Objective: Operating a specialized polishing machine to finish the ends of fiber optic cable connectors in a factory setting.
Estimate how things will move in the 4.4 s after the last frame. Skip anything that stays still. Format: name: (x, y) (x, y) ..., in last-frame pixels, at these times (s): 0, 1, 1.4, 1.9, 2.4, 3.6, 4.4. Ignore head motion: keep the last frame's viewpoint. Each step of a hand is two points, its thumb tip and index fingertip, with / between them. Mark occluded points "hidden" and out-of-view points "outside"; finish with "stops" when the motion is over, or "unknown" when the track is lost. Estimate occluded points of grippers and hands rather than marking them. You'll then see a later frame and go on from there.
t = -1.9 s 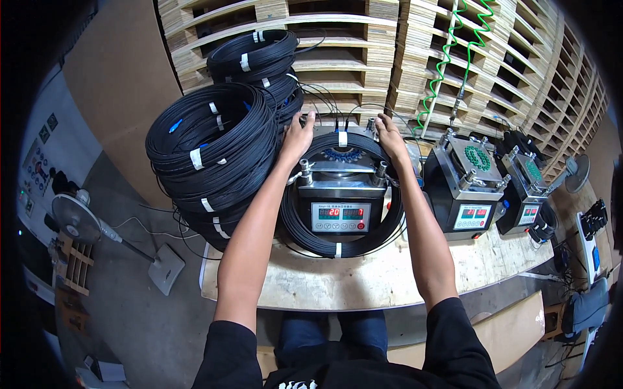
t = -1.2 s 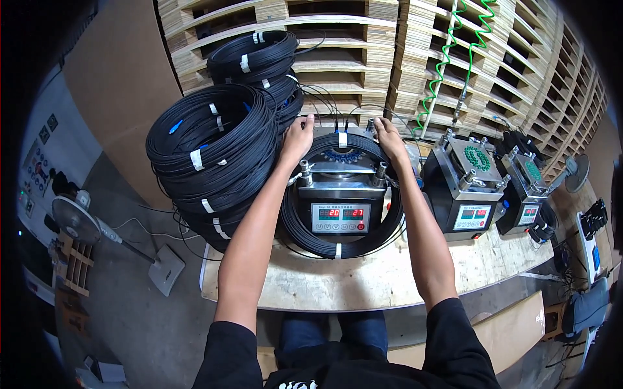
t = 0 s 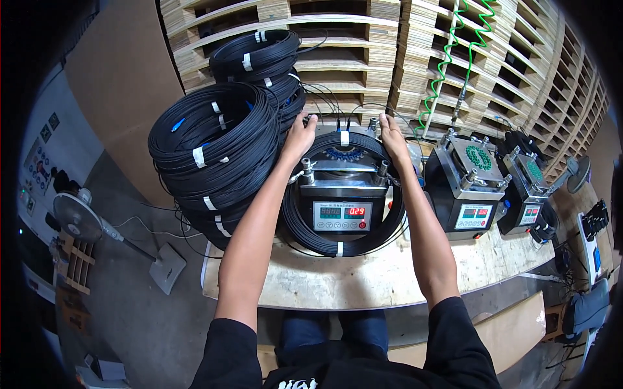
right hand: (381, 114)/(381, 115) (380, 115)/(376, 120) (382, 113)/(381, 116) (381, 113)/(381, 115) (377, 116)/(378, 117) (377, 115)/(377, 116) (360, 122)/(372, 125)

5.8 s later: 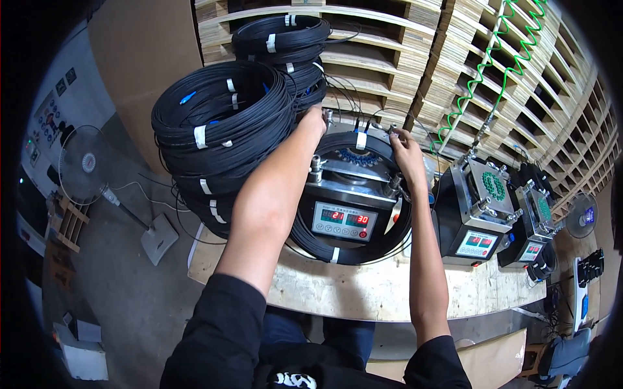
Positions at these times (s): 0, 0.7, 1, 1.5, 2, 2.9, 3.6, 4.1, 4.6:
left hand: (320, 102)/(321, 105) (331, 85)/(324, 102) (338, 94)/(336, 110) (301, 177)/(300, 167) (312, 175)/(306, 173) (326, 174)/(314, 146) (339, 178)/(322, 141) (341, 134)/(333, 129) (347, 136)/(344, 132)
right hand: (392, 135)/(394, 129) (394, 135)/(397, 128) (392, 134)/(396, 127) (403, 138)/(405, 128) (407, 186)/(414, 187) (404, 192)/(410, 196) (368, 187)/(370, 184) (385, 116)/(384, 103) (363, 139)/(367, 137)

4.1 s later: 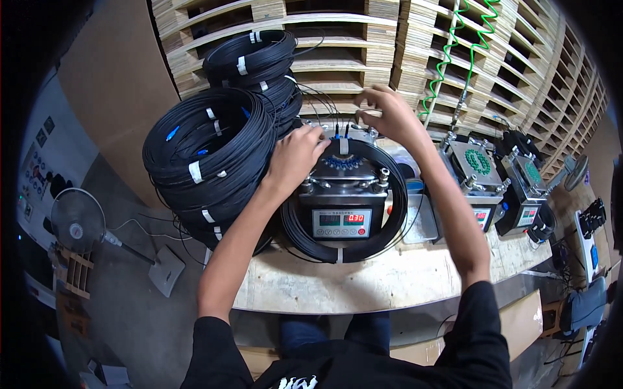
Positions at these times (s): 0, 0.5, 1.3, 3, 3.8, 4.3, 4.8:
left hand: (324, 143)/(316, 140) (329, 144)/(326, 140) (349, 119)/(349, 114) (355, 104)/(350, 99) (360, 82)/(362, 80) (311, 116)/(328, 102) (290, 184)/(295, 155)
right hand: (361, 119)/(358, 107) (345, 142)/(348, 139) (353, 136)/(356, 133) (358, 128)/(357, 127) (369, 82)/(373, 75) (401, 138)/(391, 123) (399, 174)/(389, 155)

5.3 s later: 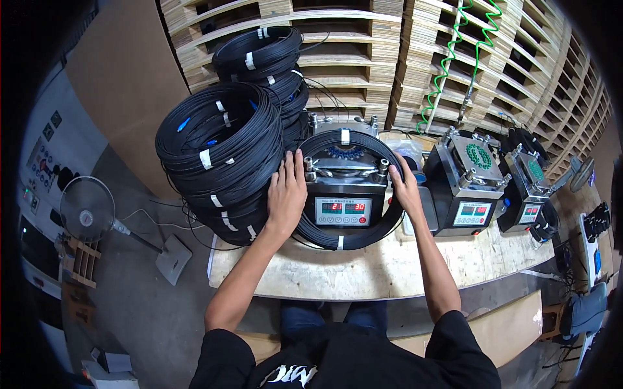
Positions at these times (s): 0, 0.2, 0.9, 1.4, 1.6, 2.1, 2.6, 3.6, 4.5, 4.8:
black fiber cable coil: (345, 190) (342, 189) (349, 239) (333, 288) stops
square metal polishing fixture plate: (346, 151) (346, 151) (346, 151) (346, 151) (346, 151) (346, 151) (342, 145) (328, 115) (308, 113) (317, 110)
left hand: (296, 179)/(297, 151) (292, 181)/(296, 152) (283, 230)/(296, 188) (293, 275)/(298, 249) (295, 274)/(301, 249) (300, 267)/(302, 248) (311, 149)/(307, 144) (316, 137)/(313, 135) (301, 136)/(297, 142) (306, 132)/(303, 140)
right hand: (390, 167)/(392, 155) (390, 167)/(393, 153) (411, 212)/(413, 194) (374, 263)/(378, 258) (375, 265)/(382, 263) (373, 261)/(382, 259) (385, 142)/(384, 152) (354, 86)/(351, 95) (311, 76)/(320, 90) (318, 77)/(328, 89)

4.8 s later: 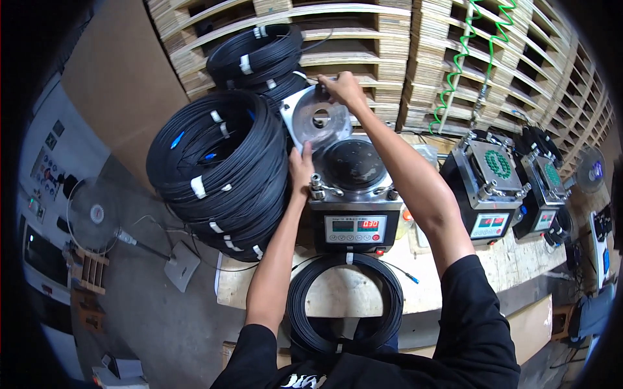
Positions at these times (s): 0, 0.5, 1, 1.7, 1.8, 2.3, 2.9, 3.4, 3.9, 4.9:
square metal polishing fixture plate: (317, 118) (305, 117) (300, 122) (313, 117) (310, 118) (316, 118) (311, 118) stops
metal spray gun with green hose: (478, 107) (474, 102) (466, 106) (442, 133) (430, 158) (404, 175) (378, 164) (364, 119) (390, 115) (459, 183)
left hand: (307, 142)/(305, 149) (289, 145)/(286, 155) (281, 150)/(278, 150) (304, 144)/(300, 152) (304, 145)/(302, 148) (306, 149)/(306, 152) (303, 148)/(303, 150) (303, 148)/(302, 153) (304, 149)/(303, 149) (360, 179)/(359, 165)
right hand: (317, 79)/(329, 92) (454, 91)/(455, 97) (457, 102)/(462, 96) (439, 117)/(436, 107) (430, 133)/(429, 120) (405, 157)/(404, 147) (384, 139)/(378, 137) (373, 97)/(367, 99) (393, 96)/(387, 99) (456, 160)/(447, 156)

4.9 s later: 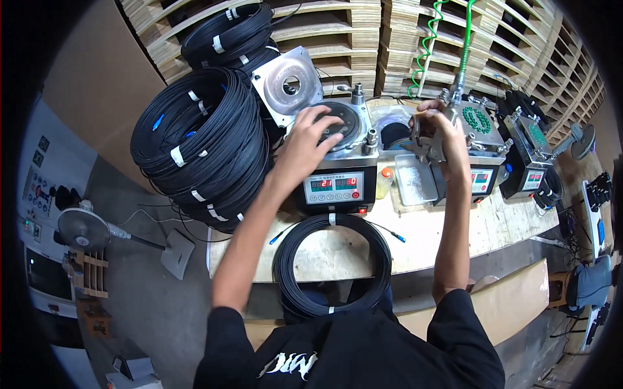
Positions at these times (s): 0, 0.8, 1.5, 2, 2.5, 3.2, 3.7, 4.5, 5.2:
metal spray gun with green hose: (431, 131) (414, 156) (404, 152) (382, 98) (390, 104) (435, 131) (449, 113) (458, 73) hidden
round dark polishing pad: (337, 124) (333, 124) (329, 122) (317, 93) (310, 93) (331, 124) stops
left hand: (336, 137)/(335, 124) (327, 136)/(332, 126) (316, 124)/(336, 113) (299, 113)/(307, 80) (299, 109)/(299, 82) (329, 145)/(334, 131) (324, 137)/(328, 130) (301, 125)/(301, 123) (268, 122)/(283, 119)
right hand: (430, 113)/(422, 110) (414, 138)/(405, 138) (403, 133)/(394, 132) (373, 90)/(368, 89) (388, 82)/(380, 79) (436, 108)/(429, 99) (444, 91)/(443, 100) (456, 66)/(462, 68) (386, 192)/(392, 170)

